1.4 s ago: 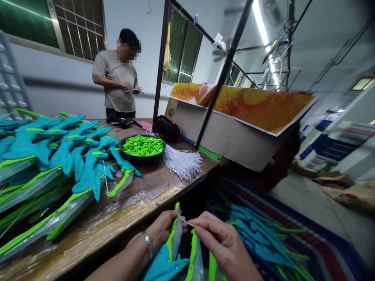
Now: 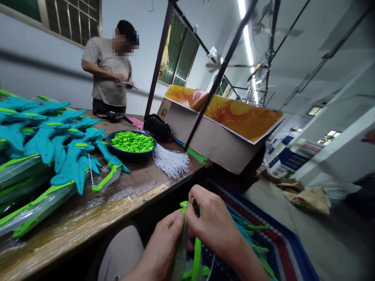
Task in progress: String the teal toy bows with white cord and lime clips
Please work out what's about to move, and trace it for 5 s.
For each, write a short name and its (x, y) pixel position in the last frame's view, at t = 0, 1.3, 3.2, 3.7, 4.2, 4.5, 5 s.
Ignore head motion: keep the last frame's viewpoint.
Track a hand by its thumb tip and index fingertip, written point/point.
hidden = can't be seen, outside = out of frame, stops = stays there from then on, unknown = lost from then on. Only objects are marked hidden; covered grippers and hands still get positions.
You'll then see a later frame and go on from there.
teal toy bow with lime tips: (182, 251) (161, 259) hidden outside hidden hidden hidden
white cord: (212, 264) hidden (164, 241) (148, 240) (128, 240) (113, 240) outside
left hand: (191, 211)/(191, 233) (183, 208)/(192, 219) (152, 199)/(157, 184) (180, 209)/(177, 206) outside unknown
right hand: (194, 204)/(193, 209) (184, 202)/(186, 210) (148, 185)/(150, 188) unknown

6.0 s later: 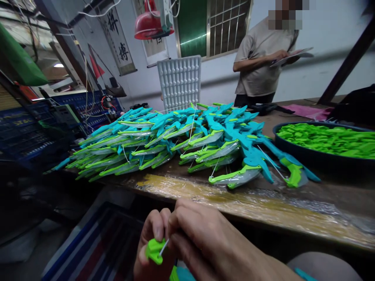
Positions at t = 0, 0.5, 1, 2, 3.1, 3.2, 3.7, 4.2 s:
teal toy bow with lime tips: (179, 273) (178, 273) hidden hidden (189, 231) (189, 233) (188, 242) (192, 244)
white cord: (164, 247) (165, 246) (161, 250) hidden (262, 238) (262, 239) (273, 244) (285, 249)
left hand: (142, 261)/(158, 240) (146, 250)/(160, 239) unknown
right hand: (173, 236)/(176, 253) (168, 241)/(172, 249) (168, 235)/(172, 247) (173, 181)/(170, 195) (181, 200)/(187, 209) (185, 203)/(186, 212) (183, 213)/(180, 217) (190, 205)/(190, 211)

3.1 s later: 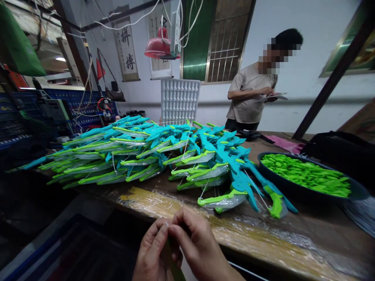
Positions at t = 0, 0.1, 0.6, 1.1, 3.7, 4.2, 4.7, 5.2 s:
teal toy bow with lime tips: (173, 264) (172, 266) (170, 278) (174, 280) outside outside outside outside
white cord: (245, 271) (245, 273) (255, 279) outside hidden (209, 258) (193, 249) (182, 236)
left hand: (171, 225)/(172, 228) (170, 226)/(171, 229) (169, 231)/(171, 236) (173, 233)/(173, 243) unknown
right hand: (169, 224)/(174, 236) (173, 229)/(172, 240) (170, 240)/(166, 246) (177, 231)/(176, 238) (292, 173)/(295, 175) (301, 169)/(303, 171) (294, 167)/(298, 163) outside

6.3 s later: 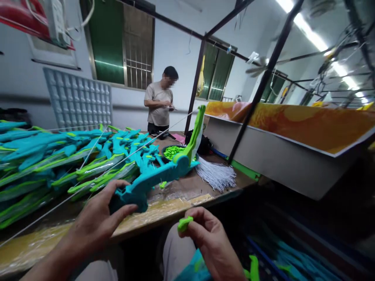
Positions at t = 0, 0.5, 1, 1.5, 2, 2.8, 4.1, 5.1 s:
teal toy bow with lime tips: (132, 197) (149, 158) (152, 160) (149, 167) (71, 105) (127, 160) (131, 164) (125, 165)
white cord: (100, 176) (118, 144) (129, 134) (136, 131) (145, 150) (155, 173) (170, 173) (176, 158)
small lime clip: (185, 224) (166, 174) (166, 168) hidden hidden hidden hidden hidden
small lime clip: hidden hidden hidden hidden hidden hidden (144, 160) (135, 165)
left hand: (134, 202)/(126, 188) (151, 163)/(150, 148) (163, 166)/(152, 150) (158, 173)/(150, 162) (73, 102)/(109, 116) (122, 163)/(139, 166) (143, 167)/(146, 169) (139, 171)/(145, 176)
right hand: (184, 223)/(187, 219) (171, 179)/(172, 175) (171, 169)/(177, 157) (161, 180)/(163, 169) (182, 150)/(183, 151) (172, 144)/(173, 145) (146, 159)/(145, 153) (142, 169)/(136, 168)

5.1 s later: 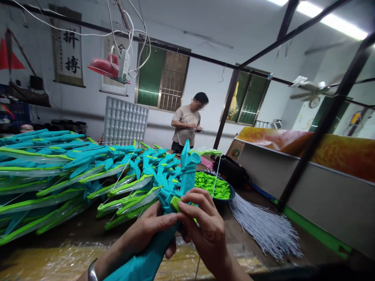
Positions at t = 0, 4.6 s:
teal toy bow with lime tips: (168, 205) (189, 234)
white cord: (212, 194) (223, 215)
left hand: (180, 215)/(184, 219) (181, 251)/(162, 264)
right hand: (183, 210)/(178, 209) (197, 216)/(193, 211)

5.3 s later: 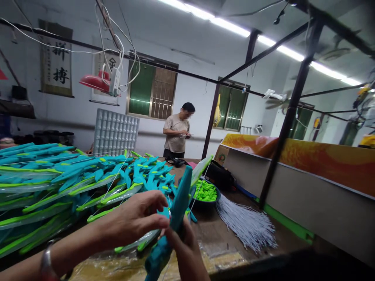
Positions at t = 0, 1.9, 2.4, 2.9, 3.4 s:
teal toy bow with lime tips: (167, 238) (47, 160) (93, 166) stops
white cord: (191, 211) (66, 144) hidden hidden hidden
left hand: (168, 219)/(163, 219) (56, 155)/(40, 159) unknown

